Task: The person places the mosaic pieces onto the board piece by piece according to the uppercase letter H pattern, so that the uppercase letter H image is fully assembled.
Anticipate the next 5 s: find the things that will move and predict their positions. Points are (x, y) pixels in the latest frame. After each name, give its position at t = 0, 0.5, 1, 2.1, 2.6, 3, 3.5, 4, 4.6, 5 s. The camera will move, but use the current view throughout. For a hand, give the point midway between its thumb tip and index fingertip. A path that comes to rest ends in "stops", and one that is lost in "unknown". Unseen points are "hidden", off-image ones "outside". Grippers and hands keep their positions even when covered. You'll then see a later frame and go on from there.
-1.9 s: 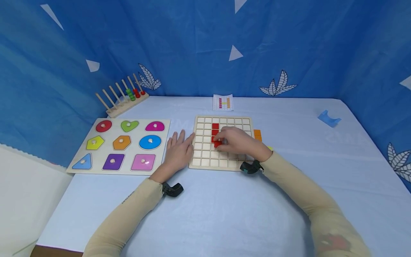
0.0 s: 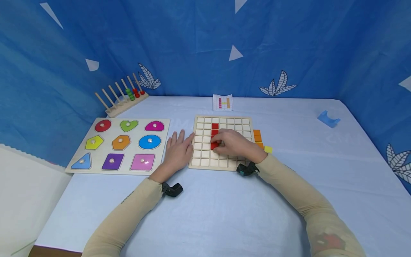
right hand: (213, 147) (213, 148) (212, 148) (227, 147) (254, 153) (266, 159) (267, 165) (266, 171) stops

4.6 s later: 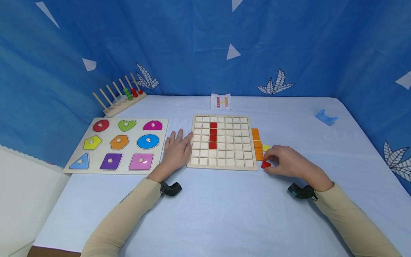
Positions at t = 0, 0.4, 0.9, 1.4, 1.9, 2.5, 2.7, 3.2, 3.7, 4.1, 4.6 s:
red square tile: (265, 165) (266, 164) (267, 164) (267, 164) (264, 163) (237, 155) (228, 154) (215, 152) stops
right hand: (266, 168) (266, 169) (267, 168) (267, 169) (263, 167) (236, 158) (227, 157) (214, 154) (211, 154) stops

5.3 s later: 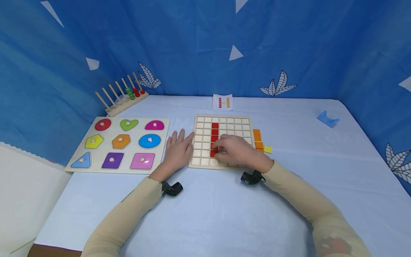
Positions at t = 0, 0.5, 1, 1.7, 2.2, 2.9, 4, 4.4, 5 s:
yellow square tile: (268, 149) (268, 149) (268, 149) (267, 148) (268, 148) (267, 149) (269, 148) (266, 141) (246, 137)
right hand: (214, 154) (236, 152) (262, 148) (269, 148) (268, 150) (268, 151) (269, 150) (267, 144) (246, 140)

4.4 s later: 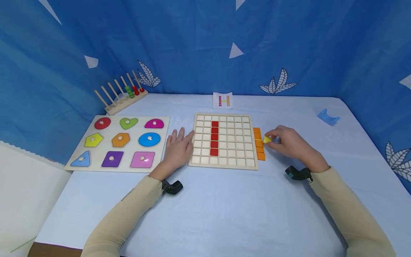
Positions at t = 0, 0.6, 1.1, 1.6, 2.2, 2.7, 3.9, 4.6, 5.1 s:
yellow square tile: (266, 140) (246, 136) (234, 136) (227, 136) (223, 137) stops
right hand: (267, 142) (246, 138) (232, 138) (227, 138) (222, 139) (222, 139) (240, 141) (251, 143) (259, 143)

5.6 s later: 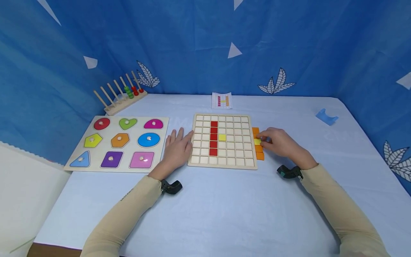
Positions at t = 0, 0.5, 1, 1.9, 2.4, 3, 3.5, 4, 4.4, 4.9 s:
yellow square tile: (258, 142) (257, 143) (258, 143) (257, 143) (258, 144) (258, 143) (250, 140) (237, 137) (231, 136) (229, 137)
right hand: (260, 141) (259, 143) (259, 144) (257, 145) (258, 146) (258, 145) (250, 143) (237, 140) (230, 139) (228, 138)

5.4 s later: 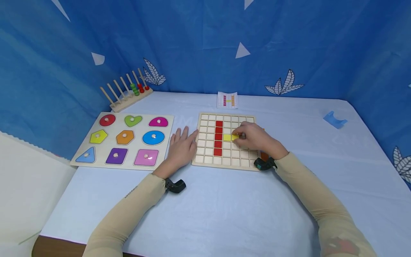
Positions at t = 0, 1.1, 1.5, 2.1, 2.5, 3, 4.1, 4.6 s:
right hand: (233, 139) (234, 140) (234, 139) (244, 136) (257, 134) (263, 131) stops

